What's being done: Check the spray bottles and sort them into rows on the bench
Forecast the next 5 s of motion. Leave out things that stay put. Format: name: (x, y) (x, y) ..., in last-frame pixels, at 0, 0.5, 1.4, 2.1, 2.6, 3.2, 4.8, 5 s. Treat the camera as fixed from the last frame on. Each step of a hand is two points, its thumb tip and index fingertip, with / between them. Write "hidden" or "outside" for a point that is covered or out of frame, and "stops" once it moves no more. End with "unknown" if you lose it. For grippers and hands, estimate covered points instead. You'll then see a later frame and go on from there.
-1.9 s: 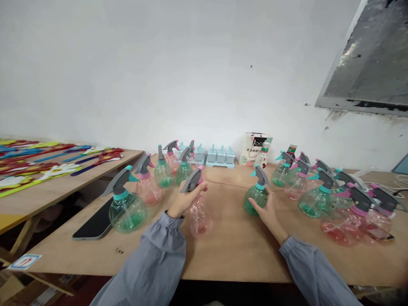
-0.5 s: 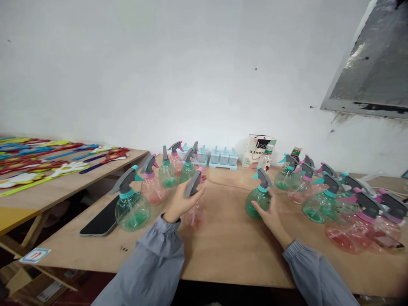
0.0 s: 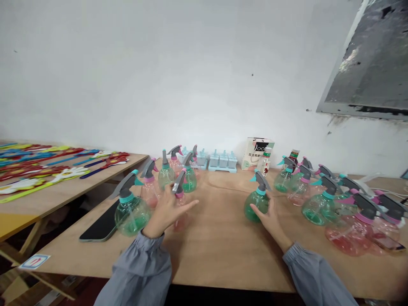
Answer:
pink spray bottle: (183, 198) (178, 190) stops
green spray bottle: (257, 201) (256, 202) (224, 224) (202, 228) (194, 226) (194, 222) (164, 210) (164, 210)
pink spray bottle: (350, 230) (350, 230) (350, 230) hidden hidden (252, 202) (236, 212) (229, 214)
right hand: (252, 203)/(263, 192) (251, 205)/(262, 192) (244, 241)/(252, 206) unknown

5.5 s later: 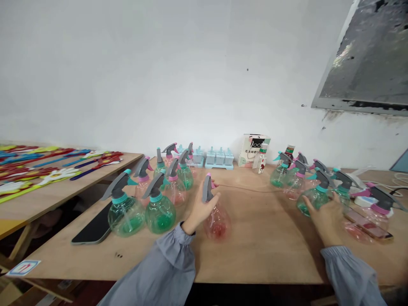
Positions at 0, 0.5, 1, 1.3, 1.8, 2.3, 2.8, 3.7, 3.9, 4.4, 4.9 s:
pink spray bottle: (216, 217) (210, 213) (209, 222) (207, 223) (209, 222) (205, 213) (213, 187) (207, 164) stops
green spray bottle: (314, 197) (282, 207) (253, 198) (253, 199) (253, 198) (252, 198) (252, 198) (246, 201) (242, 201) (217, 209) (219, 214)
pink spray bottle: (294, 183) (294, 183) (294, 183) (294, 183) (294, 183) (294, 183) (294, 183) (294, 183) (294, 183) (294, 183) (276, 191)
left hand: (218, 192)/(213, 177) (217, 188)/(212, 177) (219, 192)/(216, 192) (217, 192)/(214, 192) (217, 192)/(215, 193) (216, 192)/(205, 174) (220, 194)/(210, 183) (216, 163)/(207, 156) (231, 177)/(227, 165) (222, 190)/(220, 179) (225, 192)/(222, 177)
right hand: (303, 195)/(332, 190) (273, 209)/(290, 196) (246, 202)/(258, 186) (247, 202)/(259, 187) (246, 203)/(259, 188) (246, 203)/(259, 188) (246, 204)/(258, 188) (242, 208)/(252, 191) (237, 209)/(248, 191) (278, 188)/(289, 180) unknown

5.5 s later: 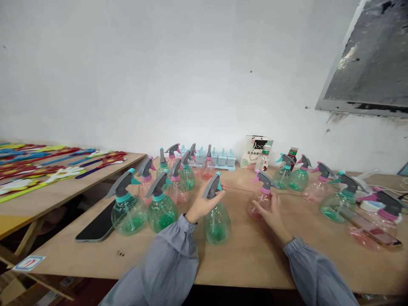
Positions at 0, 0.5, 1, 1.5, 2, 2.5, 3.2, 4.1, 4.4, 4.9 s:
green spray bottle: (217, 218) (214, 218) (215, 217) (210, 212) (217, 204) (205, 174) stops
pink spray bottle: (260, 201) (260, 202) (261, 202) (260, 202) (259, 201) (260, 202) (246, 207) (214, 213) (211, 211) (209, 214)
green spray bottle: (282, 175) (282, 175) (282, 175) (282, 175) (282, 175) (282, 175) (282, 175) (284, 174) (269, 192) (261, 204)
left hand: (225, 190)/(223, 183) (220, 187)/(218, 187) (221, 188)/(219, 188) (223, 191)/(220, 185) (218, 196)/(217, 184) (212, 174)/(203, 167) (250, 203)/(234, 176) (220, 197)/(219, 180) (218, 191)/(217, 179) (217, 190)/(214, 192)
right hand: (255, 201)/(266, 191) (254, 201)/(264, 191) (254, 201)/(264, 191) (254, 201)/(264, 191) (254, 201)/(264, 191) (253, 202)/(263, 190) (241, 211)/(248, 196) (275, 171)/(292, 171) (263, 192)/(277, 186) (256, 206)/(269, 196)

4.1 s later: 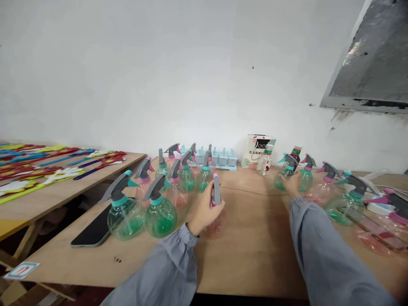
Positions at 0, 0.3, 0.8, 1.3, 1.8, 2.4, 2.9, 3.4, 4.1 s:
pink spray bottle: (214, 217) (211, 215) (209, 219) (212, 218) (209, 217) (205, 213) (201, 196) (201, 190) (201, 190)
green spray bottle: (286, 175) (272, 194) (263, 207) (263, 208) (263, 208) (263, 208) (262, 208) (251, 207) (252, 209)
left hand: (220, 199)/(219, 181) (218, 193)/(217, 181) (217, 193)/(214, 195) (213, 193)/(211, 196) (218, 197)/(217, 192) (219, 196)/(206, 179) (208, 187)/(201, 183) (219, 206)/(220, 198) (227, 212)/(230, 198)
right hand: (277, 171)/(295, 171) (265, 193)/(279, 187) (258, 208)/(272, 198) (257, 210)/(270, 198) (257, 209)/(270, 198) (257, 209)/(270, 198) (256, 211)/(268, 198) (247, 212)/(256, 195) (247, 222)/(258, 202)

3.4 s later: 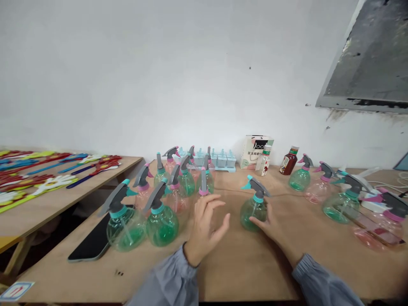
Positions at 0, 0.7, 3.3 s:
green spray bottle: (254, 210) (255, 213) (222, 253)
left hand: (223, 213)/(224, 205) (230, 218)/(232, 203) (226, 230)/(228, 227)
right hand: (249, 215)/(257, 197) (249, 225)/(259, 203) unknown

